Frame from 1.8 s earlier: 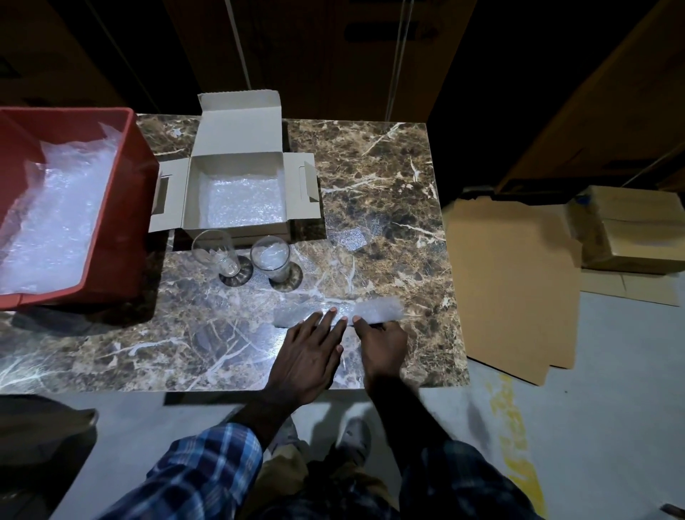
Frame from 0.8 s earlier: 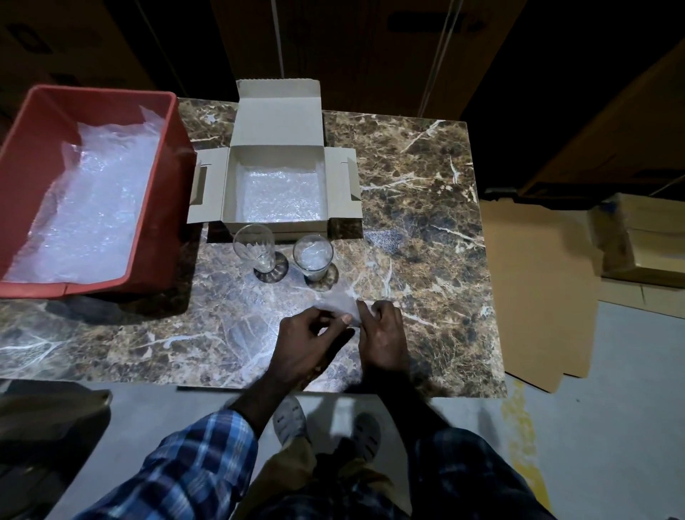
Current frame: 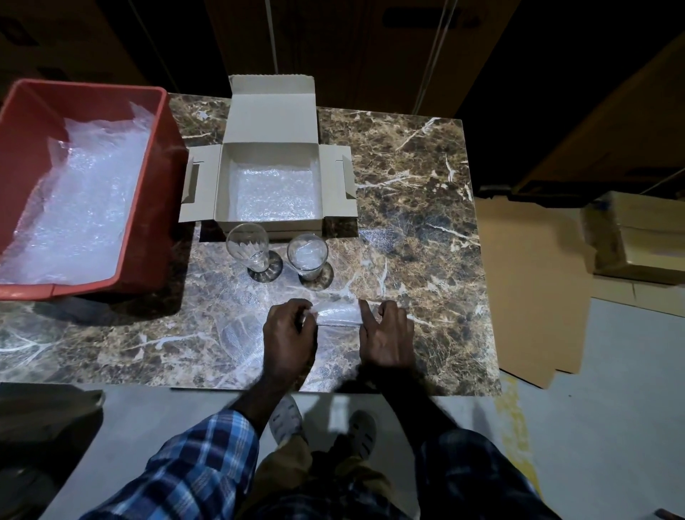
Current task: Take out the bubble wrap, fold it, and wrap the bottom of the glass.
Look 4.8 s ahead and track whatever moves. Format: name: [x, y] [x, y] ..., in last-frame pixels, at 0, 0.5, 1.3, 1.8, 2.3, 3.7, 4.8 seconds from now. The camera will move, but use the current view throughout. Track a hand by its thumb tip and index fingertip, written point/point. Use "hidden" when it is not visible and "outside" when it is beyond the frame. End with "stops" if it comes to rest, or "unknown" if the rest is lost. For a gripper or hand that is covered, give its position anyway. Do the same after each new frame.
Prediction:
small folded bubble wrap piece: [338, 313] [330, 312] [337, 310] [336, 315] [352, 316] [318, 312] [319, 312]
left hand: [310, 315]/[308, 308] [303, 313]/[301, 315] [322, 339]/[331, 311] [322, 339]/[316, 309] [338, 345]/[336, 314] [308, 333]/[305, 294] [301, 319]/[305, 314]
right hand: [366, 323]/[367, 302] [358, 326]/[354, 306] [339, 346]/[338, 311] [350, 328]/[357, 305] [349, 321]/[372, 312] [330, 321]/[328, 317] [319, 317]/[338, 321]

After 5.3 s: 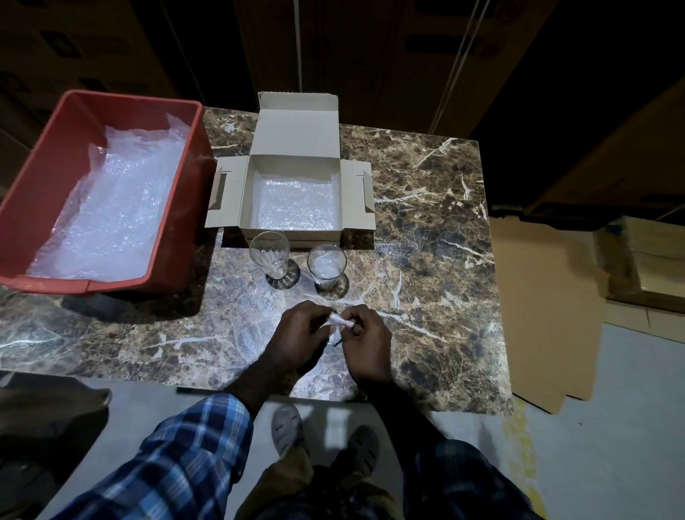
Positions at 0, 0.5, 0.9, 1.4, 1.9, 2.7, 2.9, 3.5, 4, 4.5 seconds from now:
small folded bubble wrap piece: [338, 324] [333, 321] [334, 318] [333, 283] [322, 265] [324, 262] stops
left hand: [332, 327]/[334, 314] [326, 326]/[323, 321] [324, 317]/[329, 315] [330, 293]/[324, 279] [323, 276]/[317, 249] [321, 272]/[314, 253] stops
right hand: [343, 328]/[339, 320] [334, 328]/[341, 313] [345, 324]/[337, 312] [342, 290]/[338, 269] [331, 261]/[322, 250] [326, 264]/[324, 247] [326, 263]/[323, 250] [329, 261]/[326, 255] [330, 263]/[336, 253] [333, 267]/[322, 245]

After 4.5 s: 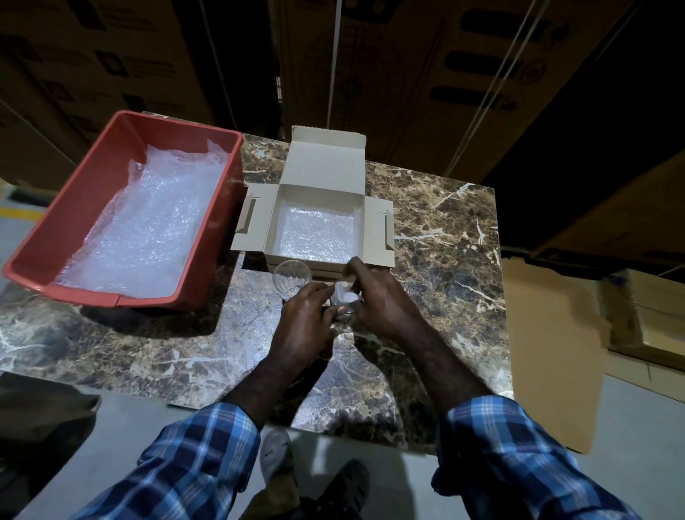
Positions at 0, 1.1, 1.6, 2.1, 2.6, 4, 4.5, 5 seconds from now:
left hand: [336, 306]/[335, 285] [338, 307]/[336, 287] [338, 307]/[335, 287] [338, 309]/[336, 289] [338, 307]/[335, 287] [341, 291]/[336, 286] [344, 289]/[339, 278] [338, 287]/[334, 285]
right hand: [353, 301]/[345, 279] [355, 314]/[355, 302] [353, 315]/[352, 305] [349, 299]/[349, 303] [358, 296]/[348, 292] [355, 286]/[359, 285] [356, 287]/[362, 281] [356, 286]/[356, 268]

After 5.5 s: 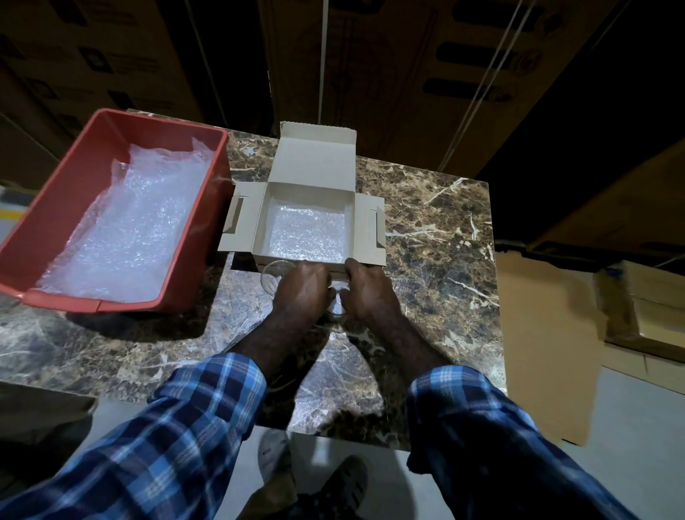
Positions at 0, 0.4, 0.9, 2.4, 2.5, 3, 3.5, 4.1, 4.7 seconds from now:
clear bubble wrap sheet: [132, 223] [132, 223] [132, 223] [132, 223] [132, 223] [132, 223] [132, 223] [132, 223] [132, 208]
left hand: [329, 287]/[322, 283] [327, 289]/[323, 282] [324, 296]/[316, 290] [321, 353]/[309, 337] [320, 353]/[308, 338] [302, 341]/[293, 326] [113, 260]/[119, 248] [91, 287]/[108, 269] [100, 279]/[111, 269]
right hand: [346, 288]/[345, 275] [353, 293]/[353, 283] [349, 291]/[351, 282] [339, 282]/[341, 283] [342, 279]/[346, 283] [327, 273]/[333, 275] [161, 226]/[167, 225] [112, 289]/[113, 282] [124, 271]/[124, 278]

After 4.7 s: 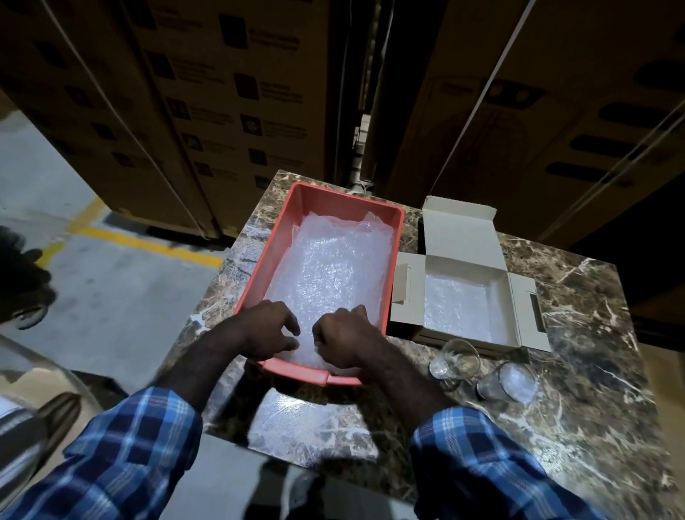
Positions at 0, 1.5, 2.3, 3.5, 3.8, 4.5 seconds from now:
clear bubble wrap sheet: [330, 277] [338, 283] [504, 230] [621, 476] [614, 489] [574, 456]
left hand: [298, 341]/[299, 329] [287, 241]/[301, 242] [490, 179]/[521, 189] [560, 486]/[577, 497] [561, 462]/[559, 473] [526, 413]/[512, 410]
right hand: [323, 337]/[320, 344] [403, 249]/[396, 255] [681, 209]/[641, 211] outside/[666, 508] outside [629, 443]/[658, 480]

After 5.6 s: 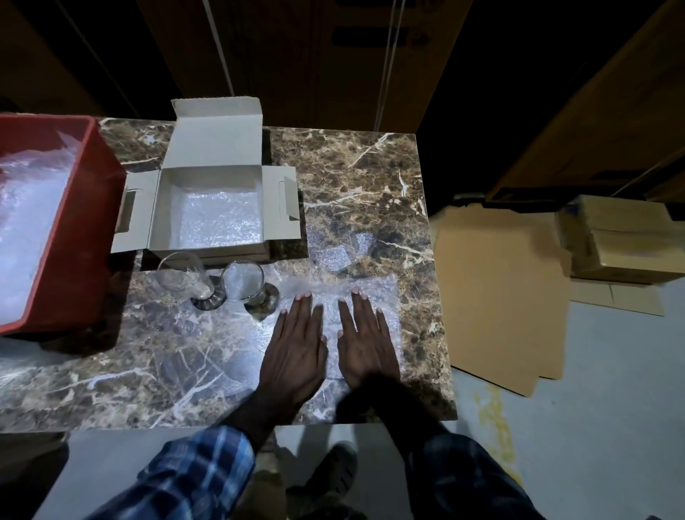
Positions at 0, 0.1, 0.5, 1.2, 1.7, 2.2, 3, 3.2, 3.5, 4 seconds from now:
clear bubble wrap sheet: [333, 327] [331, 326] [337, 328] [342, 328] [353, 329] [355, 332] [325, 350] [321, 347] [325, 341] [321, 339]
left hand: [320, 338]/[315, 306] [323, 340]/[318, 303] [318, 341]/[299, 301] [307, 340]/[304, 308] [311, 399]/[312, 348] [300, 385]/[310, 344] [296, 387]/[290, 394] [286, 346]/[276, 363] [284, 323]/[274, 340] [283, 332]/[269, 326]
right hand: [345, 334]/[345, 303] [340, 336]/[345, 299] [361, 322]/[388, 292] [310, 388]/[317, 355] [382, 377]/[373, 368] [364, 390]/[346, 385] [366, 387]/[360, 377] [364, 350]/[367, 360] [369, 319]/[374, 331] [358, 314]/[371, 302]

